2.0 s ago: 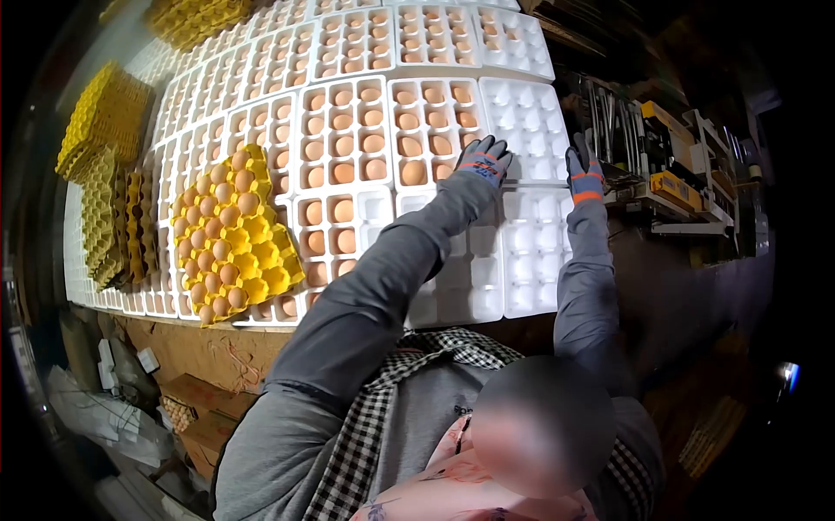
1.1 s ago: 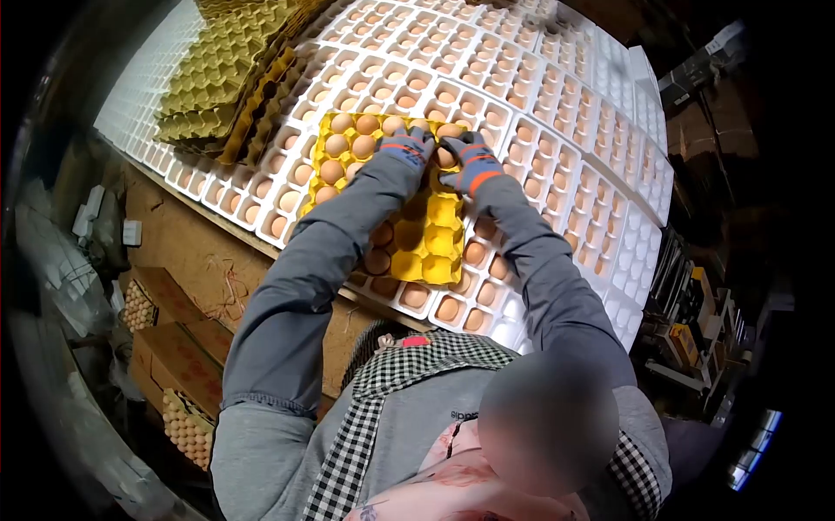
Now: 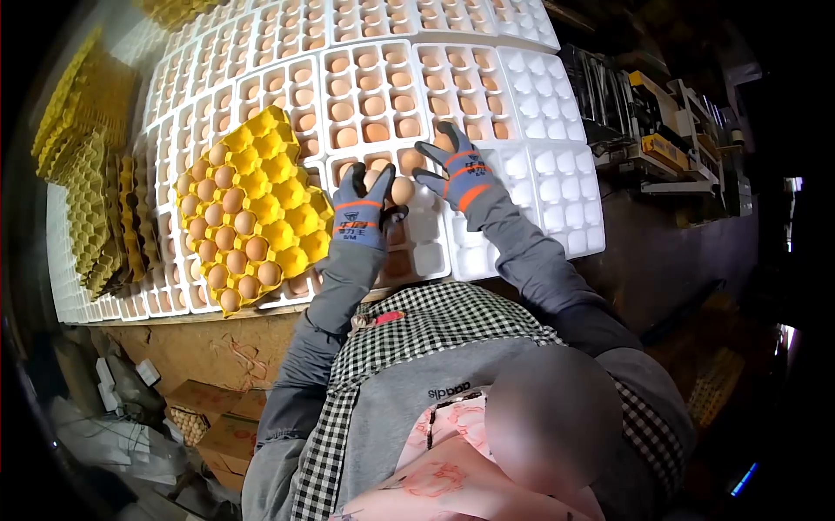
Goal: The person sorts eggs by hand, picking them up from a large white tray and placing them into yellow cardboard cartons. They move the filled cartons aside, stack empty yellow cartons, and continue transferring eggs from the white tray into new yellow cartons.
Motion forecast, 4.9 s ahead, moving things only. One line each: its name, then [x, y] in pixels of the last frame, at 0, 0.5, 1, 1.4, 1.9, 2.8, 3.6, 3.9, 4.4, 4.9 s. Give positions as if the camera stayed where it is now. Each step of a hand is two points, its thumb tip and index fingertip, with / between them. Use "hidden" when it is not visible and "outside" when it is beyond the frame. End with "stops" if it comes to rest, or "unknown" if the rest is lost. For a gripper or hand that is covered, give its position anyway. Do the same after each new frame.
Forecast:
handful of brown eggs: [388, 186] [461, 174] [455, 180] [455, 180] hidden hidden hidden hidden hidden hidden
handful of brown eggs: [428, 151] [503, 165] hidden hidden hidden hidden hidden hidden hidden hidden
handful of brown eggs: [235, 289] [235, 289] [235, 289] [235, 289] [219, 267] [286, 272] [455, 275] [399, 273] hidden hidden
handful of brown eggs: [262, 260] [262, 260] [262, 260] [254, 255] [243, 248] [417, 202] [467, 222] hidden hidden hidden
handful of brown eggs: hidden hidden hidden hidden hidden [219, 281] [219, 281] [219, 281] [221, 284] [201, 273]
handful of brown eggs: hidden hidden hidden [226, 194] [226, 194] [226, 194] [226, 194] [226, 194] [216, 202] [209, 206]
left hand: [397, 210]/[389, 164] [492, 195]/[490, 163] [539, 176]/[538, 147] [289, 261]/[246, 233] [221, 288]/[201, 262] [275, 288]/[265, 246] [494, 279]/[500, 252] [464, 295]/[463, 261] [235, 286]/[211, 289] [210, 295]/[197, 268]
right hand: [424, 169]/[427, 138] [535, 149]/[530, 136] [591, 168]/[589, 167] [482, 160]/[489, 125] [248, 260]/[233, 238] [398, 217]/[406, 187] [476, 199]/[471, 176] [424, 182]/[413, 145] [235, 219]/[199, 199] [211, 219]/[201, 200]

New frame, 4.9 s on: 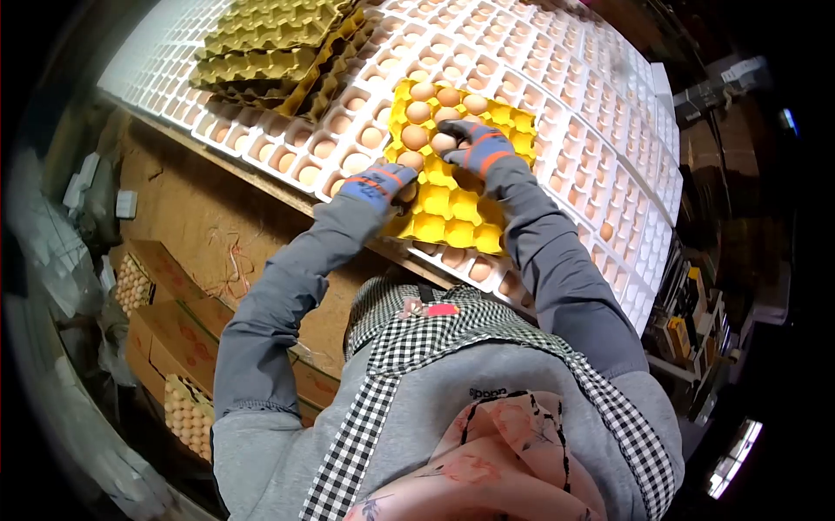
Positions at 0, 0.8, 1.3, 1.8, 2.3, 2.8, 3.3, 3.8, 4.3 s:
handful of brown eggs: [407, 177] [542, 238] [621, 313] [611, 329] [598, 312] hidden hidden hidden hidden
handful of brown eggs: [446, 133] [602, 271] [632, 289] stops
brown egg: hidden hidden hidden [587, 337] [587, 337] [585, 314] hidden hidden hidden
handful of brown eggs: hidden hidden hidden hidden [420, 115] [420, 115] [423, 103] [419, 98] [600, 205]
handful of brown eggs: hidden hidden hidden hidden [462, 101] [462, 101] [462, 101] [455, 99] [634, 236]
left hand: [397, 202]/[412, 170] [553, 234]/[551, 215] [616, 335]/[628, 321] [604, 343]/[622, 330] [584, 344]/[599, 338] [587, 313]/[600, 300] [439, 131]/[412, 112] [412, 114]/[425, 84] [622, 208]/[619, 182]
right hand: [454, 147]/[452, 124] [609, 279]/[613, 267] [633, 291]/[639, 280] [647, 319]/[657, 309] [632, 270]/[649, 256] [581, 195]/[584, 174] [486, 92]/[483, 78] [456, 105]/[462, 75] [638, 238]/[648, 232]

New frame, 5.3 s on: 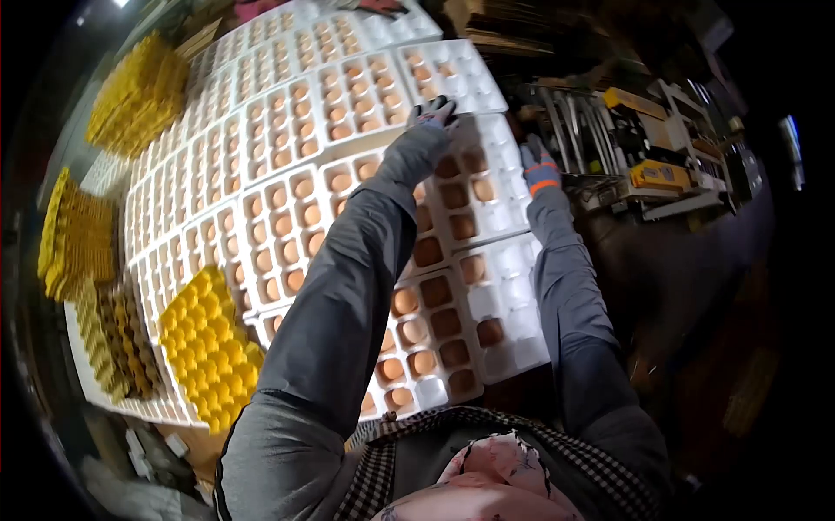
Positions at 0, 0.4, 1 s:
left hand: [457, 121]/[456, 101] [223, 354]/[196, 341] [214, 386]/[190, 373]
right hand: [517, 145]/[530, 137] [293, 207]/[289, 160] [214, 234]/[205, 201]

